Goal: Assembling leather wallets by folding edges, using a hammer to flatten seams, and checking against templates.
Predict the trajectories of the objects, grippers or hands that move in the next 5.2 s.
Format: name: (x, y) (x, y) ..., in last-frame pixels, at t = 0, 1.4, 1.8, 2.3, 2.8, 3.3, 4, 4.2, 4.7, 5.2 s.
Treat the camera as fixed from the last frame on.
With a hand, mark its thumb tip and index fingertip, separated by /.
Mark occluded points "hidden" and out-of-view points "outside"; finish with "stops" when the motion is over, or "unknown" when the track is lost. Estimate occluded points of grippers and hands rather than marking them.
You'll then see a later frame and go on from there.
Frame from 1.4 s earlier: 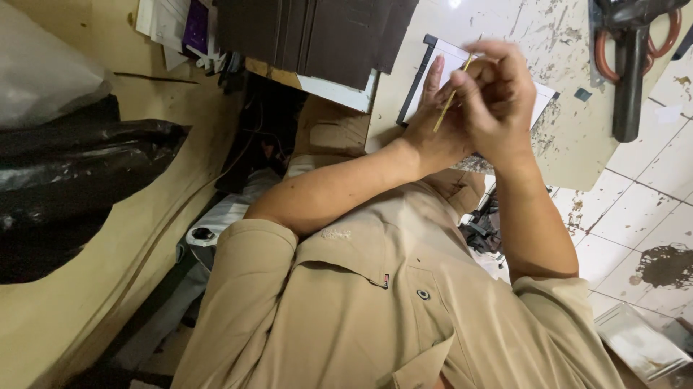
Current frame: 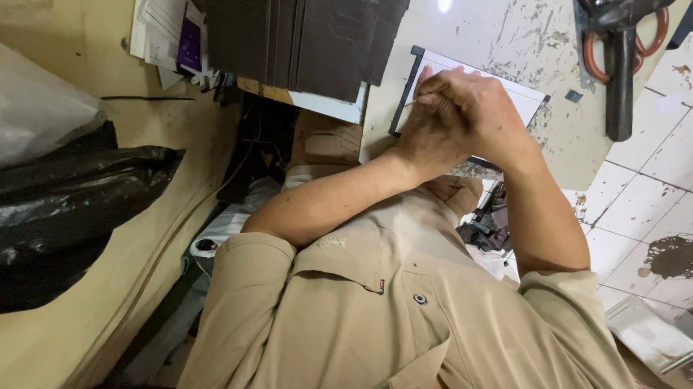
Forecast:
thin yellow marking stick: (424, 99) (546, 65) (549, 124) (475, 165) (456, 164) (463, 162) (474, 159) (494, 163) (516, 172) (545, 182)
left hand: (481, 128)/(483, 90) (479, 142)/(489, 99) (450, 144)/(492, 110) (431, 133)/(476, 124) (450, 129)/(464, 121) (442, 122)/(458, 122) (430, 128)/(465, 119) (427, 128)/(476, 124) (430, 121)/(488, 133) (452, 119)/(504, 147)
right hand: (426, 96)/(420, 98) (571, 47)/(560, 54) (565, 121)/(555, 122) (486, 166)/(475, 162) (451, 156)/(439, 155) (438, 153)/(430, 154) (483, 164)/(476, 161) (505, 173)/(497, 170) (519, 179)/(515, 174) (549, 182)/(541, 177)

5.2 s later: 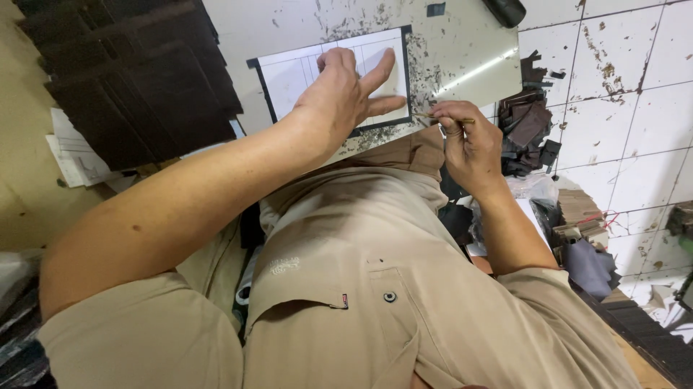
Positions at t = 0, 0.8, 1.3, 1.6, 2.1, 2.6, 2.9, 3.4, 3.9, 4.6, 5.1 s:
thin yellow marking stick: (444, 118) (440, 39) (422, 84) (428, 126) (505, 111) (348, 66) (362, 57) hidden hidden hidden hidden
white lined card template: (336, 84) (336, 84) (336, 84) (336, 84) (340, 79) (250, 130) (289, 137) (283, 138) (291, 37) outside (275, 1)
dark navy leather wallet panel: (335, 89) (335, 89) (335, 89) (335, 89) (335, 89) (333, 97) (353, 104) (598, 87) hidden hidden hidden
left hand: (336, 101)/(405, 97) (334, 106)/(405, 89) (330, 104)/(405, 87) (332, 100)/(405, 88) (327, 125)/(368, 40) (199, 137)/(214, 147) (270, 139)/(242, 127) (246, 128)/(235, 106) outside outside outside
right hand: (446, 116)/(438, 114) (439, 40)/(428, 31) (426, 89)/(421, 79) (437, 132)/(425, 127) (498, 106)/(488, 95) (339, 112)/(336, 35) (353, 93)/(369, 61) (638, 96)/(655, 104) (495, 18)/(475, 12) outside outside

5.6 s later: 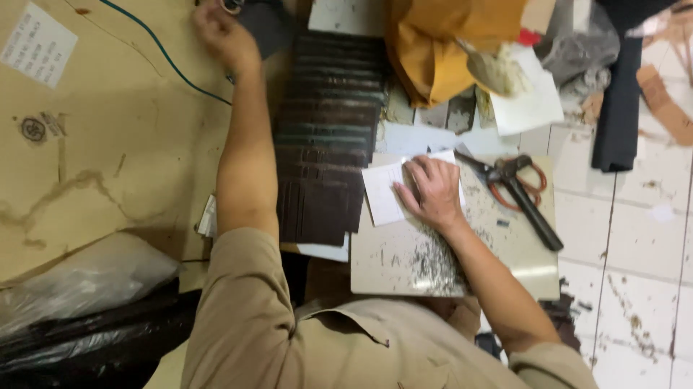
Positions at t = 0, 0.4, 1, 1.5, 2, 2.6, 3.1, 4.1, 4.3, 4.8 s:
dark navy leather wallet panel: (264, 26) (269, 172) (393, 255) (391, 248) (392, 250) (392, 250) (392, 250) (392, 250) (392, 257) (421, 269)
black-handled hammer: (526, 203) (526, 203) (526, 203) (512, 200) (437, 248) (443, 272) (440, 252) (498, 267) (519, 211) (516, 217)
left hand: (217, 11)/(216, 21) (223, 181)/(222, 178) (404, 213)/(404, 213) (403, 237)/(397, 212) (400, 237)/(395, 212) (400, 237)/(395, 213) (399, 238)/(394, 215) (402, 242)/(391, 206) (396, 233)/(385, 204) (387, 235)/(386, 232)
right hand: (395, 185)/(407, 165) (402, 235)/(406, 206) (474, 201)/(480, 188) (508, 212)/(510, 201) (443, 264)/(439, 234) (451, 287)/(449, 267) (445, 269)/(441, 241) (503, 283)/(499, 260) (516, 224)/(524, 205) (492, 215)/(498, 212)

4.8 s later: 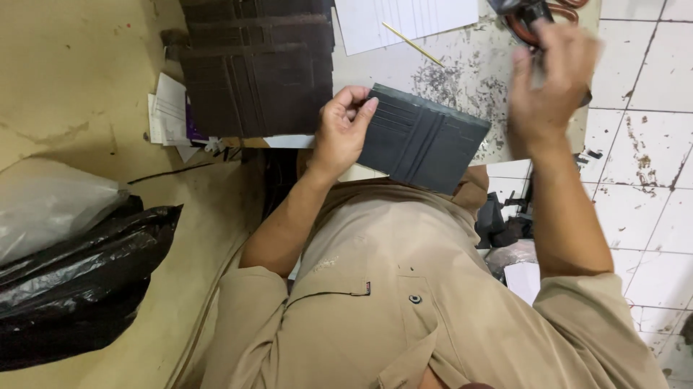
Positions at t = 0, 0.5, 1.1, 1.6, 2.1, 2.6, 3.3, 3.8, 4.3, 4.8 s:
dark navy leather wallet panel: (420, 138) (420, 137) (422, 135) (422, 136) (421, 135) (413, 136) (412, 136) (410, 139) (410, 141) (403, 140)
left hand: (374, 101)/(373, 98) (381, 115)/(365, 90) (392, 126)/(368, 95) (390, 122)/(368, 95) (394, 127)/(368, 82) (393, 124)/(378, 88) (400, 126)/(387, 89) (403, 130)/(398, 96) (406, 130)/(402, 98) (419, 143)/(415, 97)
right hand: (516, 46)/(523, 41) (380, 88)/(380, 84) (378, 86)/(370, 79) (374, 92)/(365, 80) (396, 93)/(381, 84) (400, 94)/(392, 91) (410, 104)/(403, 98) (428, 109)/(417, 105) (425, 119)/(417, 106) (434, 118)/(425, 103)

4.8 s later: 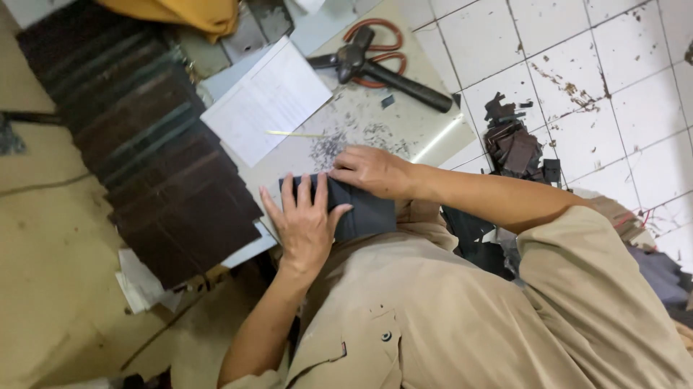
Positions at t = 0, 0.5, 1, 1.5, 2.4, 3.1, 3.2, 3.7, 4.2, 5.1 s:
left hand: (348, 205)/(322, 175) (354, 202)/(325, 176) (353, 204)/(330, 174) (355, 206)/(334, 175) (366, 203)/(344, 174) (369, 202)/(353, 173) (370, 202)/(353, 174) (374, 203)/(365, 177) (372, 203)/(364, 177) (375, 214)/(371, 189)
right hand: (343, 185)/(334, 175) (346, 188)/(339, 177) (349, 182)/(342, 173) (354, 184)/(347, 177) (369, 180)/(358, 173) (384, 181)/(371, 172) (388, 179)/(373, 171) (402, 178)/(385, 173) (398, 221)/(401, 194) (418, 287)/(418, 268)

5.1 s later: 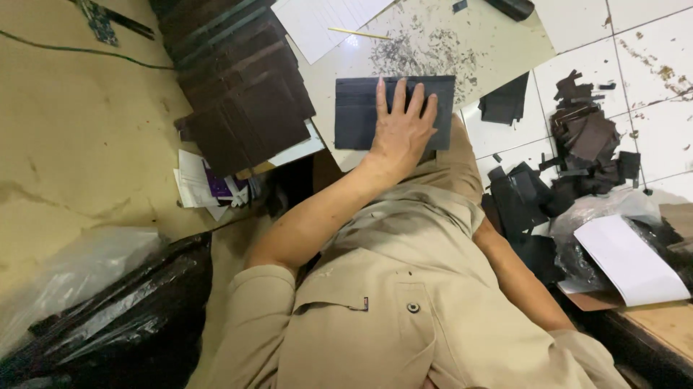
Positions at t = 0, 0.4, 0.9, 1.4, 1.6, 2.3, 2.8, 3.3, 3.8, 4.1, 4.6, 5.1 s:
dark navy leather wallet panel: (394, 112) (394, 112) (394, 112) (394, 112) (394, 112) (395, 99) (368, 87) (334, 100) stops
black-handled hammer: (501, 4) (501, 4) (501, 4) (501, 4) (501, 4) (501, 4) (501, 4) outside (358, 40) (365, 48) (383, 67) (395, 81)
left hand: (432, 136)/(433, 103) (459, 163)/(467, 156) (442, 162)/(443, 154) (447, 158)/(436, 162) (446, 190)/(442, 179) (374, 102)/(325, 87) (334, 73)/(328, 70) (343, 80)/(327, 59) (353, 91)/(332, 66) (358, 98)/(331, 65) (357, 93)/(330, 62) (357, 88)/(328, 60)
right hand: (462, 241)/(464, 222) (464, 239)/(462, 221) (485, 240)/(479, 223) (514, 245)/(500, 230) (627, 167)/(623, 151) unknown

